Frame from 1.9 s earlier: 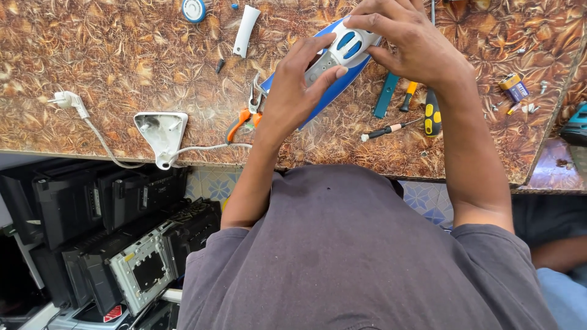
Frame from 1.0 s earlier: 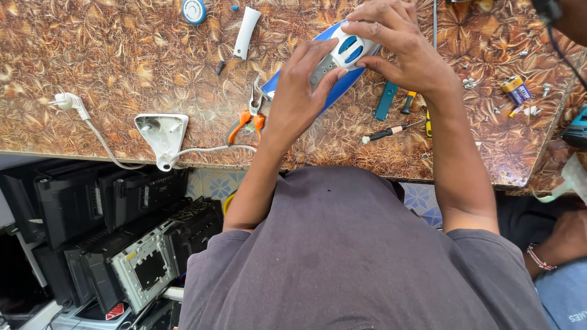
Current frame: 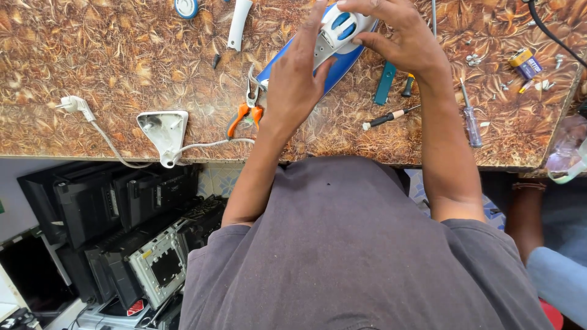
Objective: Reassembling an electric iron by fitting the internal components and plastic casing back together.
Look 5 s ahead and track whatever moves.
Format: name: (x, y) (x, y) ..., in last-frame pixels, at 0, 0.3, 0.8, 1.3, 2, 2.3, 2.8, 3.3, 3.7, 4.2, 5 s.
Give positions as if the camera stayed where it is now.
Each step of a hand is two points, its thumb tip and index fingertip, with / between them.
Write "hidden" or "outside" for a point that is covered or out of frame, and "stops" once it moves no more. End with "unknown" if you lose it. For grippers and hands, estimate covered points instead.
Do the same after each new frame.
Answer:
blue and white electric iron: (323, 48) (315, 47) (309, 50) (306, 61) (303, 59) (306, 60) (308, 59) (310, 56) (308, 57) (312, 57) (328, 60)
left hand: (334, 60)/(317, 3) (324, 59)/(319, 4) (290, 59)/(328, 30) (299, 49)/(327, 31) (309, 84)/(307, 69) (312, 80)/(310, 67) (314, 77)/(307, 63) (314, 79)/(325, 54) (322, 84)/(328, 58) (328, 81)/(336, 58) (343, 83)/(346, 57)
right hand: (354, 37)/(342, 7) (347, 42)/(341, 10) (329, 68)/(339, 36) (324, 89)/(341, 65) (323, 88)/(339, 64) (323, 88)/(339, 63) (323, 84)/(341, 63) (323, 85)/(339, 64) (321, 86)/(336, 63) (336, 103)/(350, 64) (355, 105)/(373, 79)

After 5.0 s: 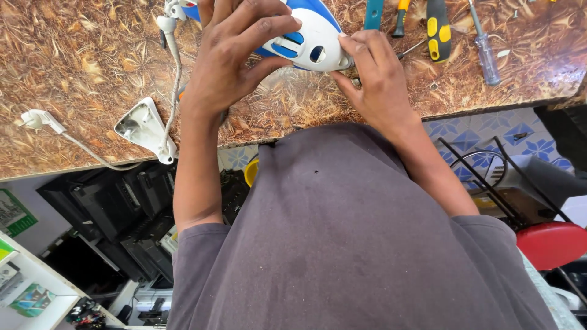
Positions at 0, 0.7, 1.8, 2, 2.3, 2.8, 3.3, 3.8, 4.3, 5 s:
blue and white electric iron: (280, 27) (275, 29) (278, 39) (277, 40) (275, 40) (276, 38) (276, 37) (272, 39) (279, 36) (289, 33)
left hand: (297, 60)/(294, 25) (298, 65)/(293, 15) (292, 67)/(288, 24) (290, 68)/(288, 25) (288, 69)/(287, 30) (291, 67)/(288, 31) (293, 67)/(286, 32) (296, 85)/(289, 28) (305, 73)/(291, 30) (309, 76)/(300, 28)
right hand: (331, 72)/(344, 38) (330, 75)/(340, 36) (337, 76)/(338, 43) (336, 79)/(337, 46) (331, 82)/(338, 51) (327, 77)/(336, 45) (329, 77)/(337, 42) (330, 78)/(339, 41) (344, 77)/(349, 46) (335, 83)/(347, 50)

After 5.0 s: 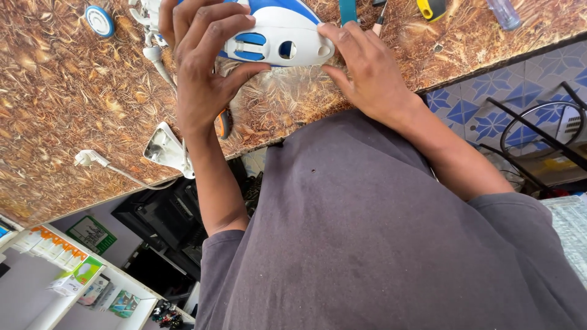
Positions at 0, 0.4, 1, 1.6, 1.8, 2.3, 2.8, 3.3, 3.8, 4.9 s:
blue and white electric iron: (252, 29) (247, 31) (243, 34) (235, 34) (232, 35) (241, 34) (252, 23) (257, 9) (261, 2) outside
left hand: (273, 69)/(252, 22) (271, 71)/(248, 24) (267, 73)/(249, 29) (264, 76)/(244, 31) (264, 76)/(243, 30) (270, 75)/(247, 32) (279, 74)/(254, 29) (276, 68)/(254, 29) (269, 63)/(250, 25) (265, 60)/(243, 27)
right hand: (323, 67)/(324, 29) (322, 65)/(324, 36) (312, 68)/(315, 31) (311, 75)/(315, 36) (322, 70)/(320, 34) (333, 82)/(321, 49) (328, 89)/(316, 45) (315, 82)/(304, 63) (319, 79)/(307, 57) (329, 80)/(314, 57)

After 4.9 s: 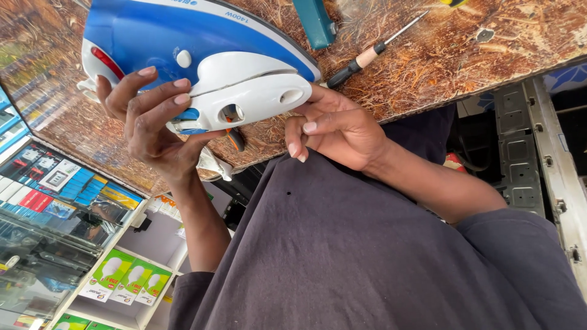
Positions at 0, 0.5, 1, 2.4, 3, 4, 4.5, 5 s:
blue and white electric iron: (197, 60) (194, 61) (191, 63) (188, 71) (183, 84) (186, 116) (189, 123) (208, 98)
left hand: (214, 138)/(185, 104) (213, 139)/(185, 103) (212, 137)/(186, 105) (210, 140)/(192, 105) (209, 146)/(192, 108) (202, 176)/(172, 137) (142, 182)/(130, 153) (252, 126)/(184, 117)
right hand: (309, 130)/(285, 104) (299, 130)/(283, 111) (305, 115)/(282, 106) (295, 104)/(285, 104) (299, 129)/(294, 87) (272, 108)/(241, 88) (278, 114)/(247, 80) (287, 99)/(238, 81)

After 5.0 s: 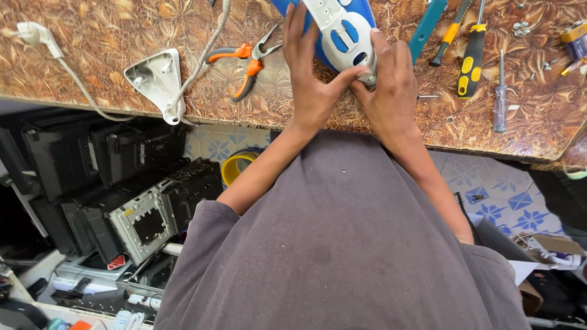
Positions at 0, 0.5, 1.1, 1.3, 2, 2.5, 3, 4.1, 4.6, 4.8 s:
blue and white electric iron: (335, 26) (333, 19) (331, 18) (328, 15) (326, 16) (316, 13) (316, 11) (317, 8) (316, 4) outside
left hand: (365, 67)/(322, 18) (365, 58)/(334, 18) (361, 60)/(327, 12) (364, 70)/(325, 12) (367, 67)/(316, 7) (369, 71)/(319, 5) (362, 59)/outside (356, 55)/(321, 1) (360, 53)/(326, 3) (366, 57)/(329, 3)
right hand: (355, 75)/(376, 35) (350, 62)/(370, 23) (352, 68)/(373, 25) (353, 70)/(374, 25) (361, 79)/(376, 29) stops

